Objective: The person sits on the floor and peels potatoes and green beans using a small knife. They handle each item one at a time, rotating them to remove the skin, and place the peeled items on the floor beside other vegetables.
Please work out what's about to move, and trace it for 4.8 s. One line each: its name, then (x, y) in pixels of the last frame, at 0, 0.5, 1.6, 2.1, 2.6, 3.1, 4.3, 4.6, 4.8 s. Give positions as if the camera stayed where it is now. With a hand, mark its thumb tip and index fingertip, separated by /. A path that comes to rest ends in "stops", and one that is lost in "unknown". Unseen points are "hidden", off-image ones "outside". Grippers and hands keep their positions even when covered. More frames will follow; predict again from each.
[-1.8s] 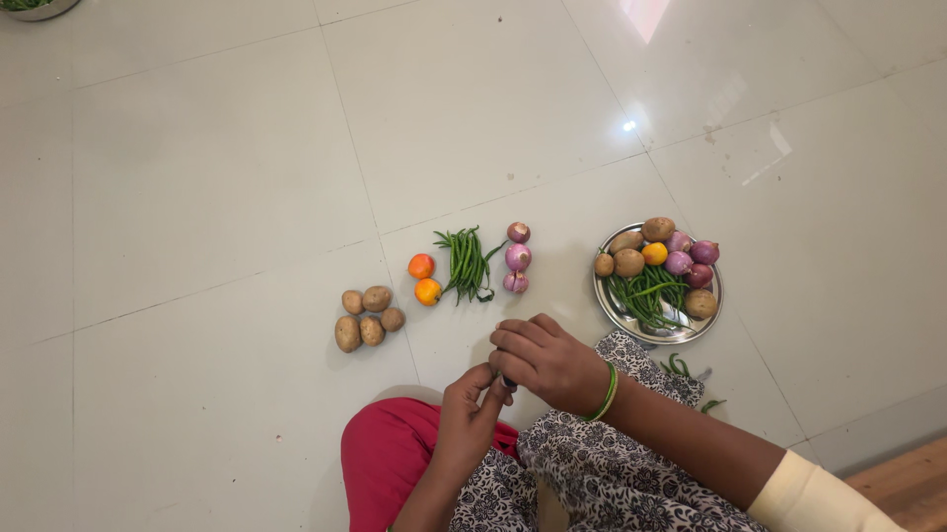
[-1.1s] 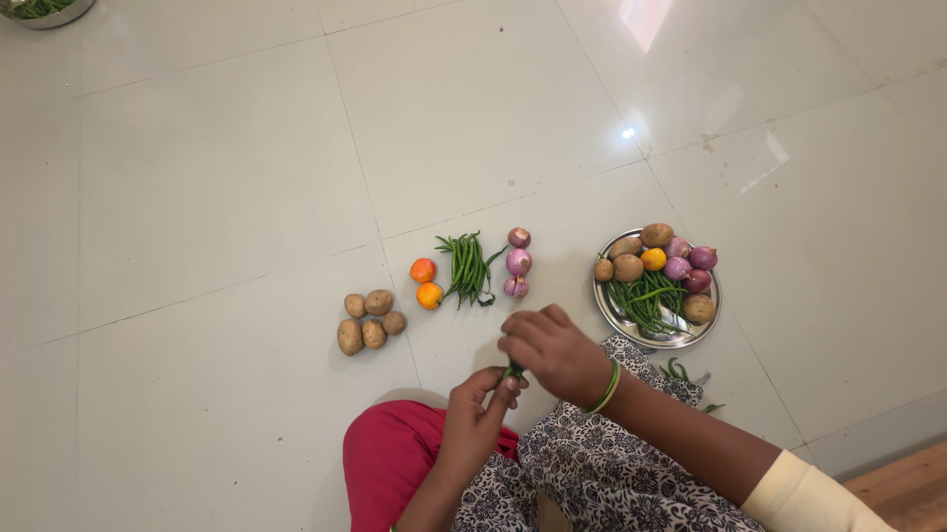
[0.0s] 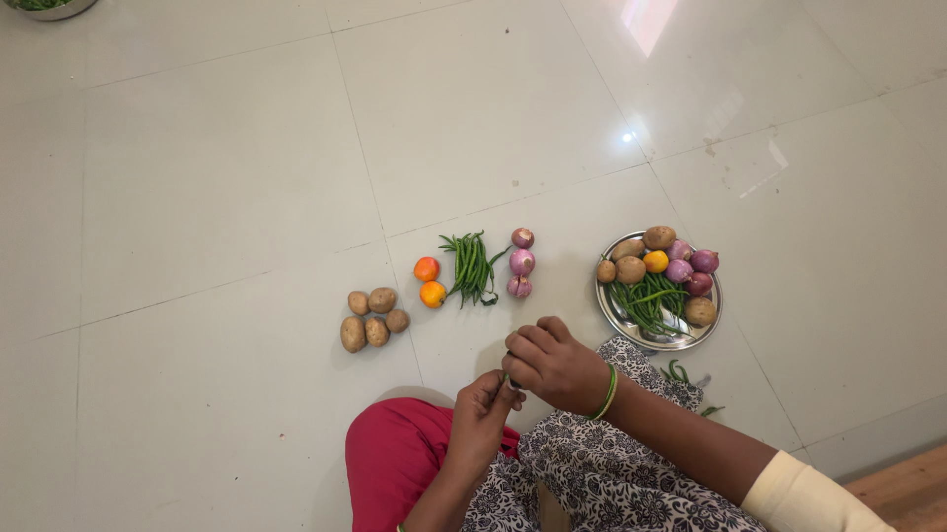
pair of green chilies: (513, 381) (521, 364) (512, 358) (497, 338) (505, 346) hidden (525, 374) (518, 351) (495, 342)
small black cloth: (530, 342) (524, 348) hidden hidden (562, 310) (507, 369) (530, 356) (559, 337) (571, 319)
left hand: (513, 380)/(525, 390) (520, 382)/(533, 393) (513, 380)/(526, 389) (506, 381)/(519, 388) (502, 381)/(516, 387) (511, 394)/(520, 400) (519, 400)/(531, 404) (510, 393)/(521, 397) (494, 374)/(508, 382)
right hand: (519, 378)/(509, 358) (527, 352)/(520, 333) (522, 358)/(505, 329) (514, 377)/(493, 353) (555, 319)/(554, 288) (514, 392)/(498, 371) (529, 359)/(522, 347) (544, 340)/(547, 327) (555, 338)/(564, 304)

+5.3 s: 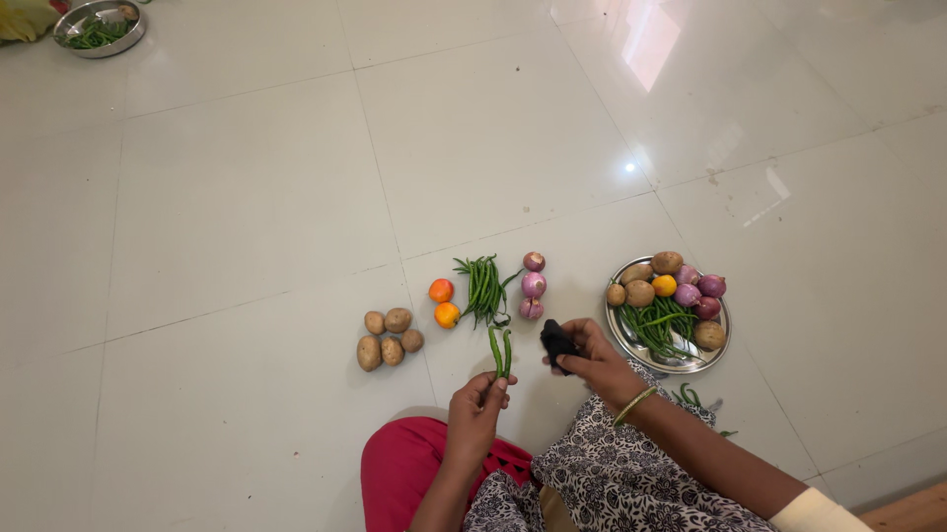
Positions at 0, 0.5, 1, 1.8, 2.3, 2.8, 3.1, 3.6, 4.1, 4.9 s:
pair of green chilies: (500, 352) (523, 346) (548, 391) (489, 342) (479, 279) hidden hidden hidden hidden hidden
small black cloth: (556, 344) (536, 366) (559, 343) (563, 363) (559, 373) (556, 379) (552, 383) (556, 405) (572, 397) hidden
left hand: (506, 380)/(515, 381) (522, 382)/(525, 378) (524, 417)/(524, 408) (488, 368)/(483, 368) (482, 298)/(477, 299) (475, 304)/(476, 305) (475, 307)/(476, 309) (463, 340)/(467, 314) (457, 366)/(462, 340) (455, 377)/(460, 364)
right hand: (560, 359)/(560, 331) (534, 377)/(539, 357) (553, 348)/(563, 328) (567, 375)/(553, 347) (563, 387)/(551, 360) (562, 394)/(546, 366) (558, 398)/(542, 369) (576, 411)/(551, 395) (591, 405)/(568, 387) (681, 328)/(683, 310)

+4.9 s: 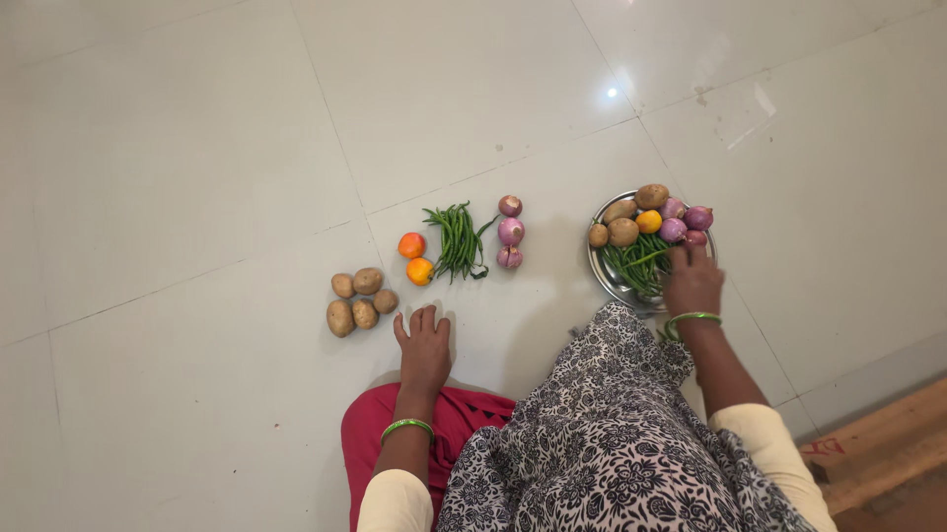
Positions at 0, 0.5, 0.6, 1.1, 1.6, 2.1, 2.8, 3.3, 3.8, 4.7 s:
small black cloth: hidden hidden hidden hidden hidden (589, 241) (506, 322) stops
brown potato: (692, 271) (690, 267) (690, 266) (693, 272) (691, 277) (573, 249) (462, 320) (478, 323) (484, 331) (490, 325)
left hand: (438, 340)/(442, 328) (440, 340)/(444, 328) (441, 340)/(444, 325) (440, 336)/(443, 323) (442, 333)/(444, 320) (462, 316)/(467, 308) (468, 322)/(462, 300) (486, 323)/(490, 314) (490, 332)/(490, 309) (488, 333)/(487, 311)
right hand: (667, 273)/(669, 254) (687, 267)/(700, 258) (687, 269)/(702, 258) (687, 275)/(706, 261) (683, 285)/(702, 263) (575, 265)/(579, 229) (498, 345)/(494, 311) (507, 328)/(503, 302) (499, 315)/(490, 301) (505, 306)/(490, 300)

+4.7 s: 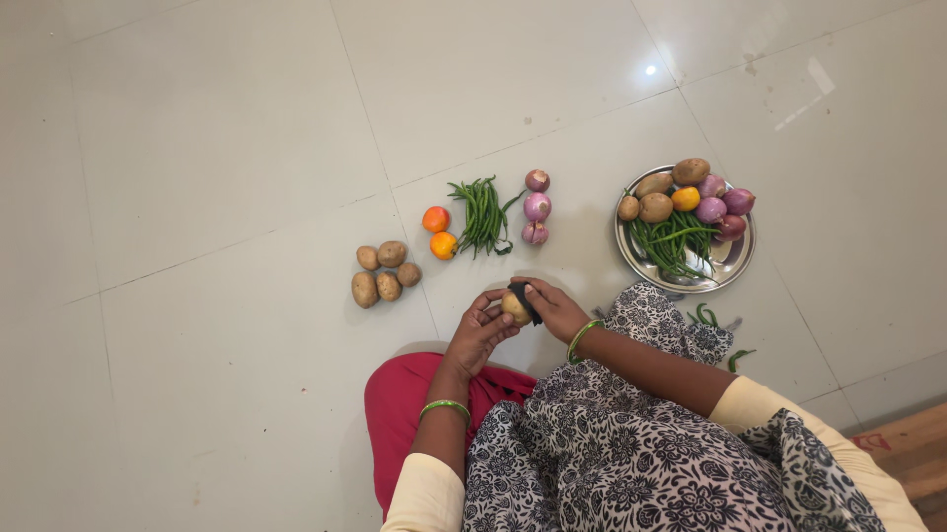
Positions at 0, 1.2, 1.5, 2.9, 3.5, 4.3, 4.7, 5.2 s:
brown potato: (513, 304) (509, 303) (504, 305) (503, 298) (525, 319) (514, 313) (505, 299) (517, 314)
right hand: (527, 289)/(512, 283) (525, 296)/(517, 280) (525, 310)/(508, 284) (530, 310)/(528, 290) (540, 304)/(534, 284) (528, 309)/(514, 288) stops

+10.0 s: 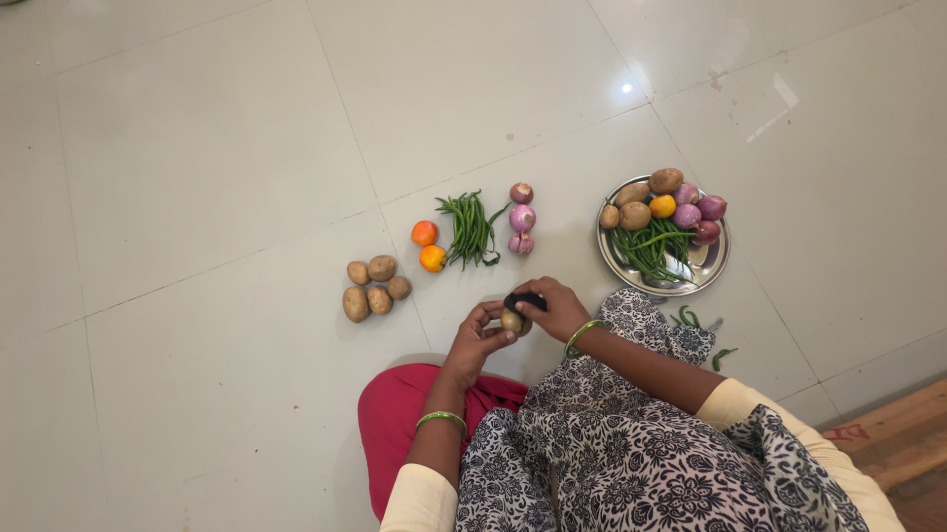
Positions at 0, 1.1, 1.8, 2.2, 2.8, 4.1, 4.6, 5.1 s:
brown potato: (513, 321) (501, 311) (513, 322) (497, 309) (510, 327) (518, 326) (504, 317) (516, 333)

